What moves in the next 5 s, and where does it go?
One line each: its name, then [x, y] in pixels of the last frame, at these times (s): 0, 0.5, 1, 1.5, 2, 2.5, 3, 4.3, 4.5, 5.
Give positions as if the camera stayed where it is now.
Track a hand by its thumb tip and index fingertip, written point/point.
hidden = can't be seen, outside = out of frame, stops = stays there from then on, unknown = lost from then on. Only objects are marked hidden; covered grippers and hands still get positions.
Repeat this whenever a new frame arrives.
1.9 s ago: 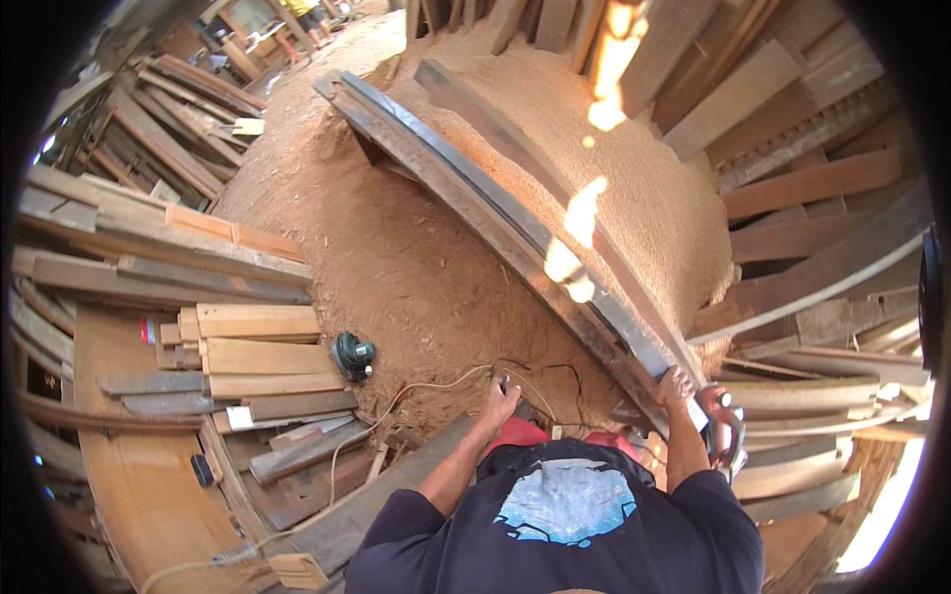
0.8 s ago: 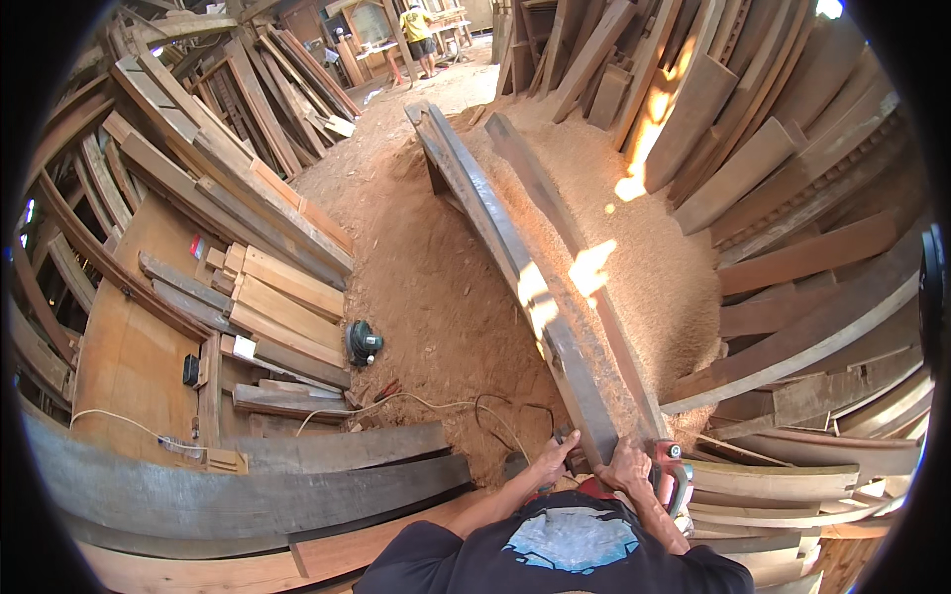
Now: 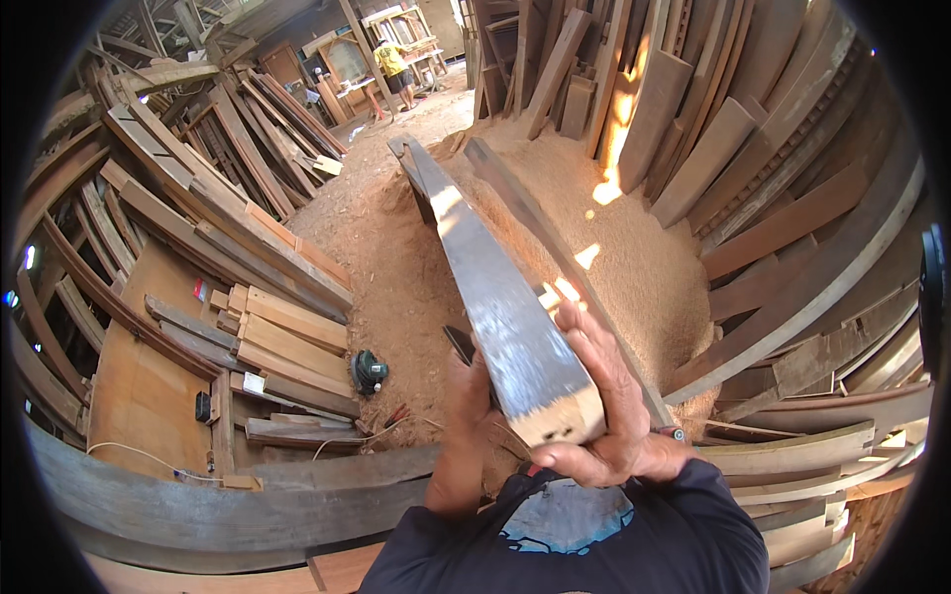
long grey wooden beam: [487, 282] [495, 269] [516, 248] [533, 263] [512, 245] [496, 263] [495, 259] [502, 241] stops
metal try square: [459, 345] [452, 319] [492, 320] [516, 328] [461, 306] [521, 217] [516, 219] [476, 162] stops
left hand: [485, 339]/[501, 331] [498, 320]/[502, 301] [506, 298]/[512, 306] [531, 310]/[539, 314] [462, 326]/[452, 317] [468, 263]/[468, 262] [475, 269]/[473, 266] [446, 198]/[445, 195] stops
right hand: [535, 462]/[578, 329] [543, 417]/[598, 274] [595, 396]/[626, 261] [625, 410]/[640, 291] [591, 425]/[677, 322] [559, 454]/[645, 353] [554, 465]/[637, 361] [597, 458]/[696, 380] [595, 462]/[686, 376] [599, 460]/[697, 376]

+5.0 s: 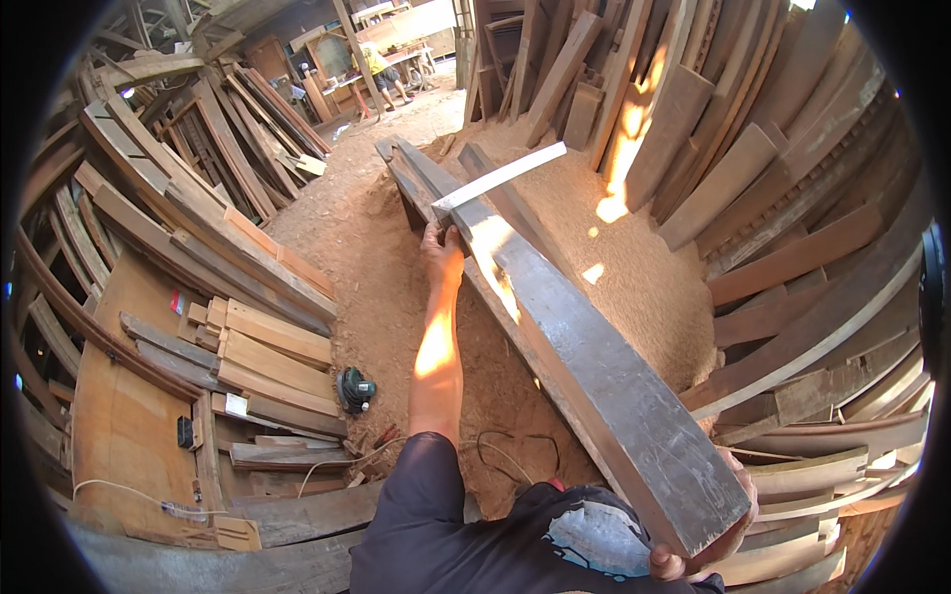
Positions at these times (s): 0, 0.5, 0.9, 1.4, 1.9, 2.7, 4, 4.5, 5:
long grey wooden beam: [545, 309] [625, 260] [626, 277] [598, 286] [570, 337] [497, 338] [553, 357] stops
metal try square: [484, 184] [380, 306] [396, 352] [473, 367] [539, 405] hidden [510, 439] [578, 448] [573, 446]
left hand: [453, 226]/[450, 222] [394, 347]/[388, 348] [405, 392]/[400, 397] [485, 364]/[490, 360] [553, 404]/[548, 356] [529, 467]/[552, 463] [516, 451]/[516, 460] [603, 449]/[586, 450] [595, 449]/[576, 450]
right hand: [653, 557]/[744, 464] [757, 480]/[821, 327] [718, 483]/[801, 336] [669, 524]/[795, 354] [644, 528]/[727, 452] [566, 544]/[597, 505] [615, 502]/[633, 480] [687, 514]/[707, 499] [682, 499]/[684, 502]

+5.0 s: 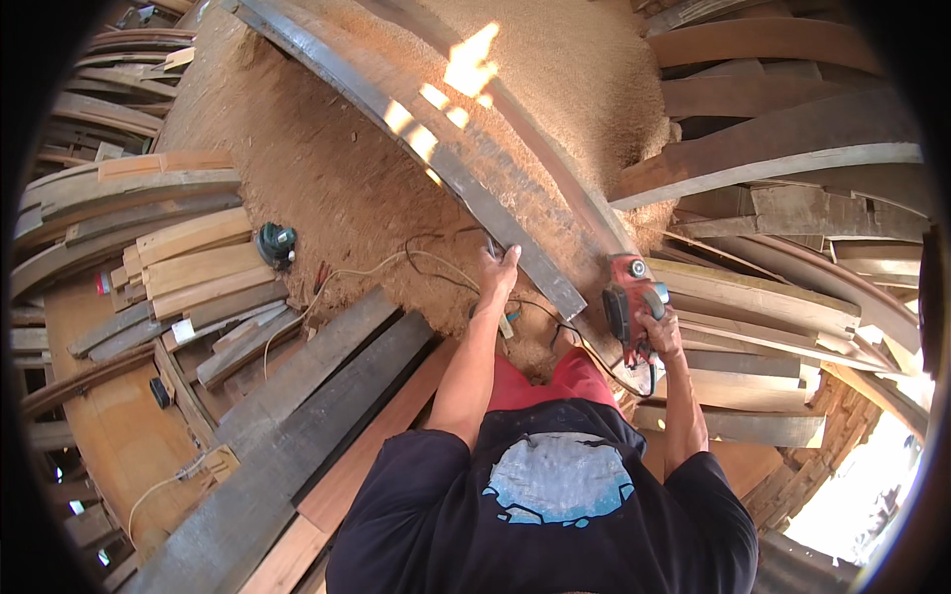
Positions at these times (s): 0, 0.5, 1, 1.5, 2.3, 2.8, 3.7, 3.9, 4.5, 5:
long grey wooden beam: [431, 151] [423, 147] [423, 147] [423, 147] [424, 144] [433, 156] [433, 156] [433, 156] [433, 156] [418, 130]
metal try square: [492, 247] [518, 324] [501, 345] [489, 341] [430, 202] [437, 195] [439, 295] [442, 277] [417, 227] [593, 228]
red electric planer: [635, 304] [598, 298] [544, 280] [483, 199] [580, 296] [570, 286] [614, 271] [625, 303] [611, 321] [647, 346]
left hand: [519, 247]/[499, 249] [535, 323]/[529, 326] [517, 349]/[505, 345] [502, 342]/[494, 345] [468, 193]/[440, 205] [450, 193]/[447, 198] [451, 285]/[448, 292] [457, 272]/[453, 276] [458, 252]/[439, 241] [564, 325]/[573, 301]
right hand: [640, 313]/[643, 316] [617, 325]/[615, 334] [551, 308]/[562, 300] [473, 200]/[488, 194] [583, 316]/[587, 308] [573, 303]/[580, 299] [619, 271]/[625, 286] [631, 308]/[635, 321] [621, 333]/[624, 337] [590, 229]/[600, 212]

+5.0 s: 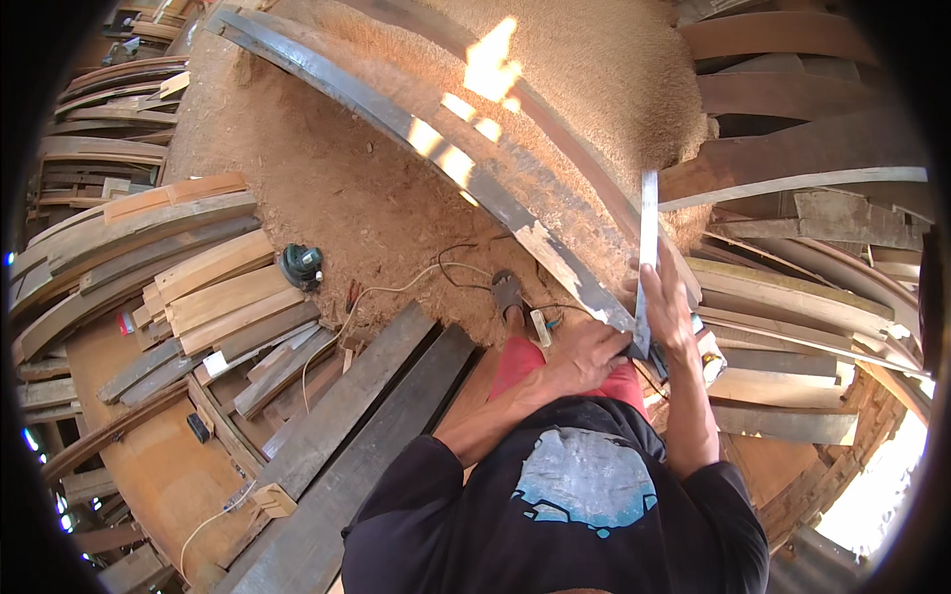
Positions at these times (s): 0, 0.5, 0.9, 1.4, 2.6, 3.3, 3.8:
metal try square: [648, 260] [542, 245] [543, 245] [545, 261] [651, 162] [550, 198] [571, 207]
left hand: [620, 361]/[629, 338] [453, 173]/[407, 173] [476, 155]/[438, 160] [471, 155]/[425, 158] [488, 186]/[434, 174] [507, 223]/[467, 199] [490, 204]/[448, 186]
right hand: [646, 263]/[652, 238] [540, 261]/[550, 236] [534, 261]/[549, 241] [527, 255]/[540, 261] [630, 136]/[634, 151] [539, 187]/[549, 179] [532, 231]/[550, 228]

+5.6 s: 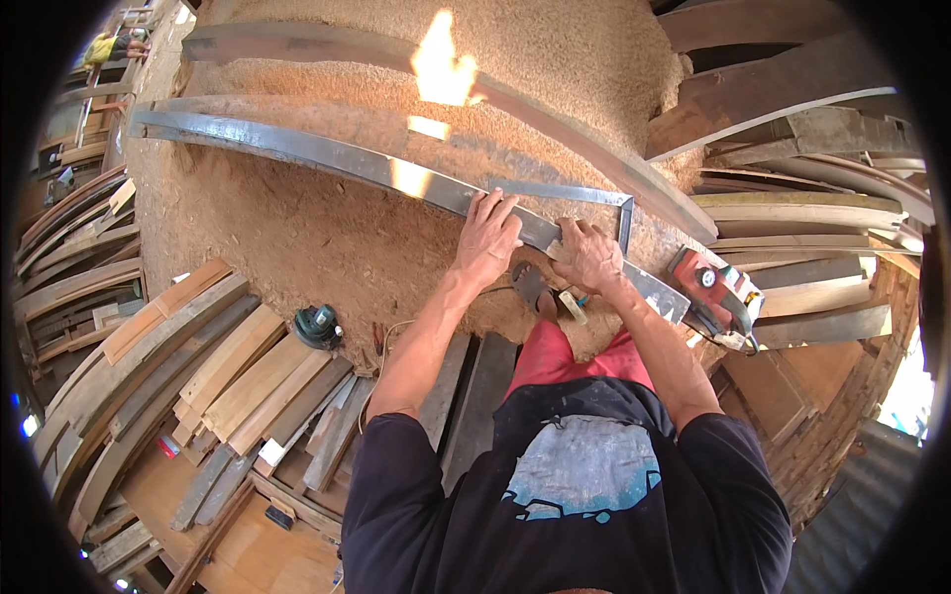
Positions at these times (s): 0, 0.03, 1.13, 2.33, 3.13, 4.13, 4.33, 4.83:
long grey wooden beam: [423, 183] [424, 183] [431, 191] [316, 183] [296, 167] [198, 148] [170, 147] [170, 147]
left hand: [518, 239]/[512, 226] [518, 240]/[511, 227] [558, 255]/[579, 220] [484, 339]/[483, 341] [420, 183]/[403, 180] [394, 320]/[401, 321] [395, 327]/[403, 326] [400, 321]/[411, 319]
right hand: [558, 268]/[564, 224] [558, 269]/[564, 224] [595, 323]/[603, 301] [555, 219]/[560, 166] [486, 216]/[494, 172] [324, 132]/[302, 102] [305, 127]/[287, 103] [257, 212]/[255, 204]

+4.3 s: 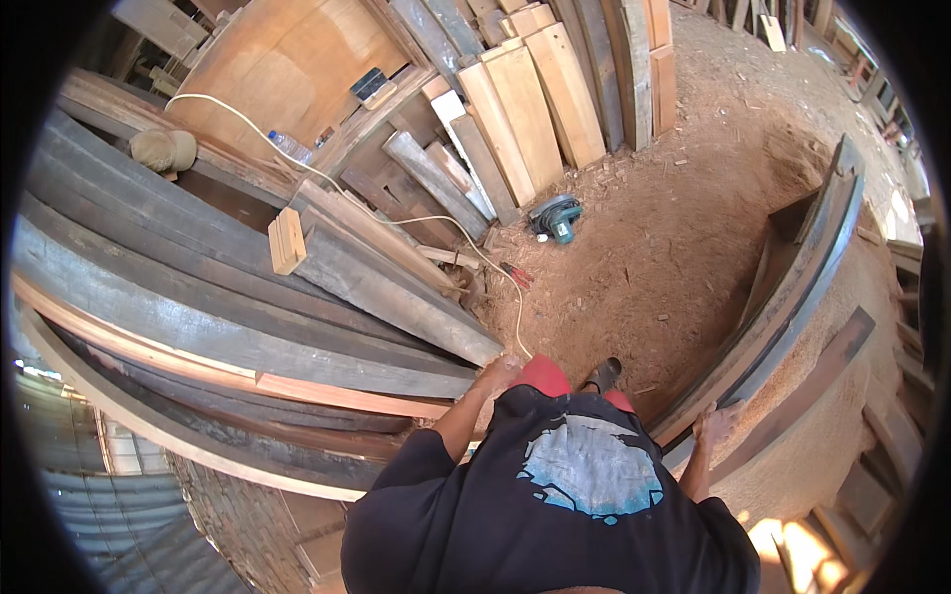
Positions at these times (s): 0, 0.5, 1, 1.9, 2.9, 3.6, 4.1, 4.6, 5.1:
left hand: [520, 367]/[517, 371] [522, 363]/[519, 372] [473, 327]/[475, 333] [486, 308]/[485, 306] [507, 270]/[512, 276] [471, 243]/[462, 253] [466, 345]/[465, 344] [516, 477]/[520, 483] [469, 498]/[471, 501]
right hand: [713, 406]/[742, 402] [690, 318]/[698, 312] [590, 249]/[594, 252] [386, 143]/[390, 142] [364, 120]/[367, 119] [459, 237]/[463, 238] [449, 339]/[458, 333] [414, 388]/[420, 382] [369, 469]/[374, 464]

